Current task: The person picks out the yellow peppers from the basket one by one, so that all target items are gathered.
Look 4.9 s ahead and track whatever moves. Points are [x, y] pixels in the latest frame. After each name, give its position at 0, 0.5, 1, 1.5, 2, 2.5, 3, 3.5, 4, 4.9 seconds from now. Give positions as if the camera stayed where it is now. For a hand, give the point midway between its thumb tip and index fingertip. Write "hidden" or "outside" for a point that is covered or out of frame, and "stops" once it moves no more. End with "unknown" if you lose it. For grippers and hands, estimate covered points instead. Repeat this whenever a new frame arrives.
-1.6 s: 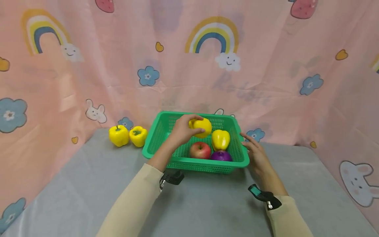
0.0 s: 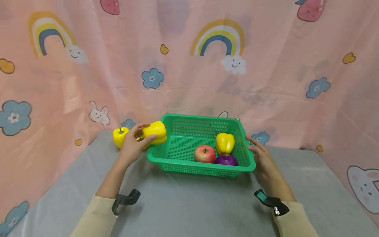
yellow bell pepper: [155, 133] [151, 133] [146, 135] [142, 138] [142, 137] [140, 133] [140, 133] [135, 133] [136, 140] [137, 149]
left hand: [159, 129] [154, 129] [146, 127] [148, 131] [149, 132] [145, 130] [146, 128] [142, 131] [141, 139] [142, 147]

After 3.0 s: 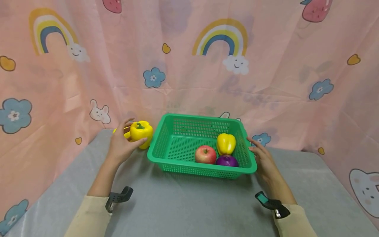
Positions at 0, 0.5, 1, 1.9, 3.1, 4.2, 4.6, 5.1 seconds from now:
yellow bell pepper: [141, 132] [136, 133] [136, 140] [137, 149] [138, 151] stops
left hand: [147, 128] [143, 131] [142, 138] [143, 147] [143, 149] [144, 139] [150, 130] [169, 125]

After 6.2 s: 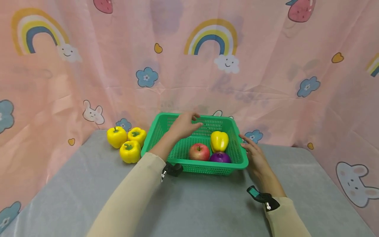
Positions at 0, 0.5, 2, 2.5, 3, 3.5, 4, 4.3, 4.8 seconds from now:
yellow bell pepper: [219, 141] [219, 141] [222, 143] [223, 144] [224, 136] [221, 129] [210, 128] [201, 128] [174, 128]
left hand: [206, 121] [220, 125] [226, 137] [230, 137] [232, 130] [228, 124] [218, 124] [208, 124] [181, 124]

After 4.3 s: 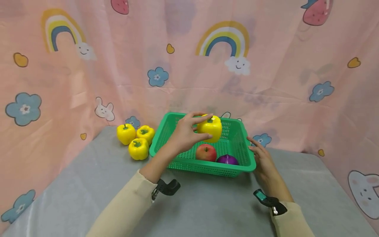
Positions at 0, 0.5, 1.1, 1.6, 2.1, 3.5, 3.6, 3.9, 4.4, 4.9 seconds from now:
yellow bell pepper: [210, 128] [183, 127] [144, 125] [123, 127] [116, 134] [118, 148] stops
left hand: [217, 125] [190, 123] [150, 120] [128, 122] [121, 129] [125, 145] [124, 146] [123, 146] [122, 146] [120, 139]

